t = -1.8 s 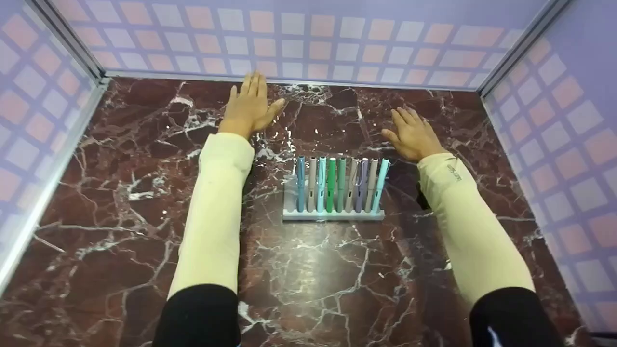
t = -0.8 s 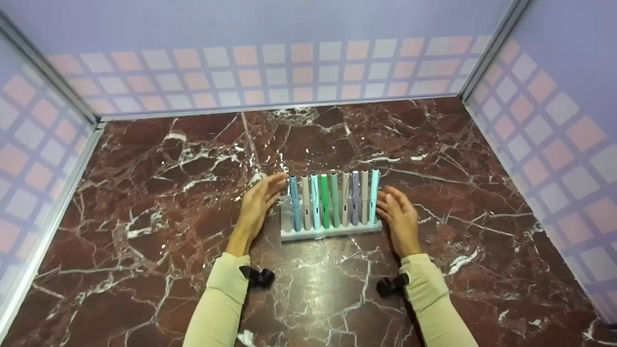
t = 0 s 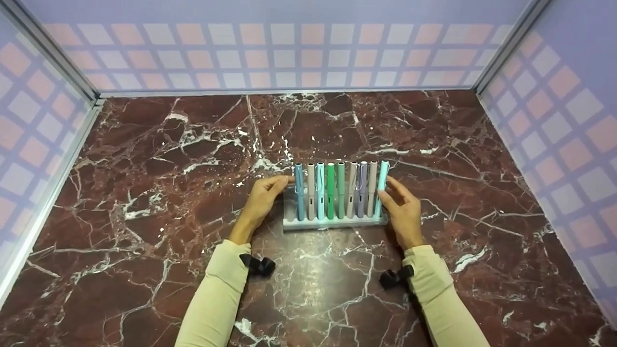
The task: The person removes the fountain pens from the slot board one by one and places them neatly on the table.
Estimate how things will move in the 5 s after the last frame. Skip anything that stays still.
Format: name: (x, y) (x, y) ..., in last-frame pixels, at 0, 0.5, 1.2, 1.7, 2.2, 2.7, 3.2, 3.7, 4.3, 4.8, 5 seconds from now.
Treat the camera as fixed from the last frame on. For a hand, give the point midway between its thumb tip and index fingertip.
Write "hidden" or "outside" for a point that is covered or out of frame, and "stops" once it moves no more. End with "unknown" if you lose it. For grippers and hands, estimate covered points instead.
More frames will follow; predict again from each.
light blue fountain pen: (381, 188) (381, 189) (380, 189) (381, 188) (385, 187) (389, 187) (391, 187) (392, 187) (397, 189) (401, 197) (401, 199)
right hand: (378, 182) (377, 189) (376, 188) (377, 186) (381, 185) (385, 184) (387, 183) (389, 182) (394, 185) (397, 193) (397, 195)

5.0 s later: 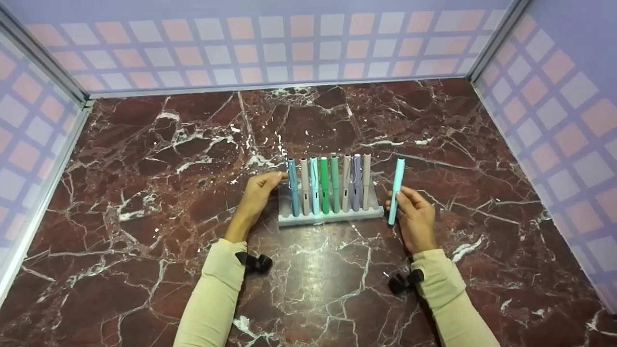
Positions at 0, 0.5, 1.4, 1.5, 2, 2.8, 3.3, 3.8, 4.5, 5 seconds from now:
light blue fountain pen: (396, 191) (394, 199) (384, 207) (384, 208) (376, 214) (366, 223) (354, 239) (352, 241) (349, 245) (347, 247)
right hand: (392, 187) (390, 194) (381, 203) (381, 204) (374, 209) (362, 219) (350, 235) (348, 236) (346, 239) (344, 243)

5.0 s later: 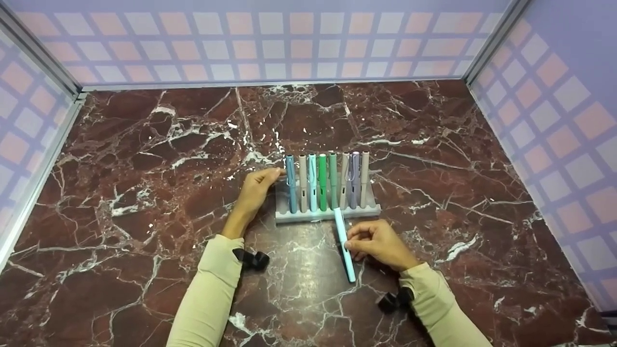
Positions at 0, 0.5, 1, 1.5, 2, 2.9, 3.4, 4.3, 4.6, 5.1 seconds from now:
light blue fountain pen: (344, 245) (334, 246) (298, 260) (276, 260) stops
right hand: (341, 240) (329, 241) (296, 255) (274, 255) (275, 255) (367, 185) (357, 192) stops

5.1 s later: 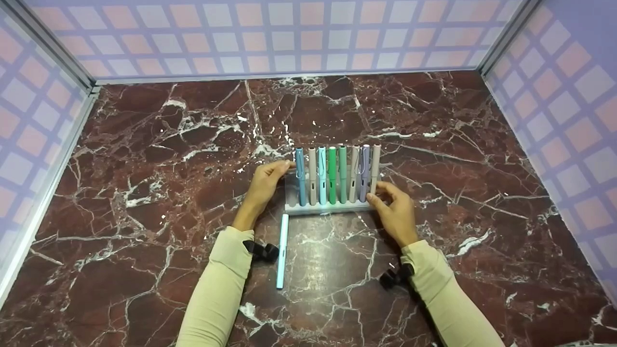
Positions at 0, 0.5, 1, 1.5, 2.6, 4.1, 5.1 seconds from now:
beige fountain pen: (374, 173) (375, 173) (391, 172) (399, 172) (415, 176) (399, 197) (373, 209)
right hand: (365, 186) (366, 187) (377, 178) (384, 179) (401, 181) (389, 198) (365, 211)

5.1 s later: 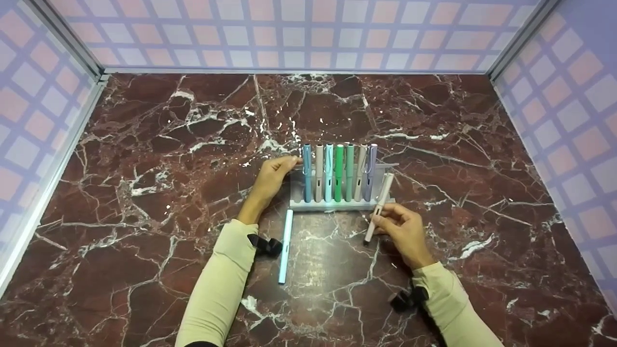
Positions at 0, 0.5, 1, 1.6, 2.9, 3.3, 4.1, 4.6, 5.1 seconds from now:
beige fountain pen: (378, 208) (361, 212) (336, 210) (314, 211) (308, 230) (299, 252) (295, 247) stops
right hand: (370, 210) (352, 214) (328, 213) (308, 215) (302, 234) (294, 255) (296, 246) (299, 240) (351, 194)

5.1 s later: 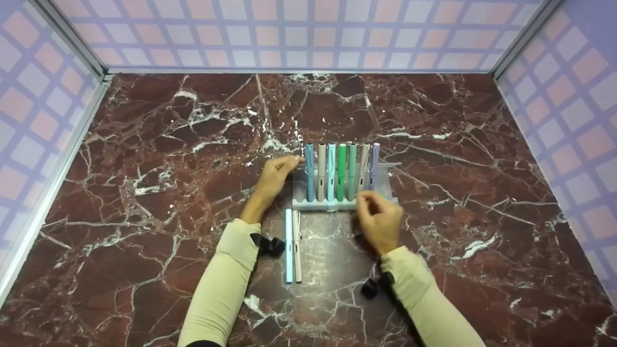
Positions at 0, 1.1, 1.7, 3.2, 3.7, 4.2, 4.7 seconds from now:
purple fountain pen: (373, 172) (373, 172) (375, 172) (389, 170) (394, 169) (405, 170) (420, 174)
right hand: (354, 193) (365, 179) (368, 179) (380, 174) (386, 174) (397, 175) (411, 177)

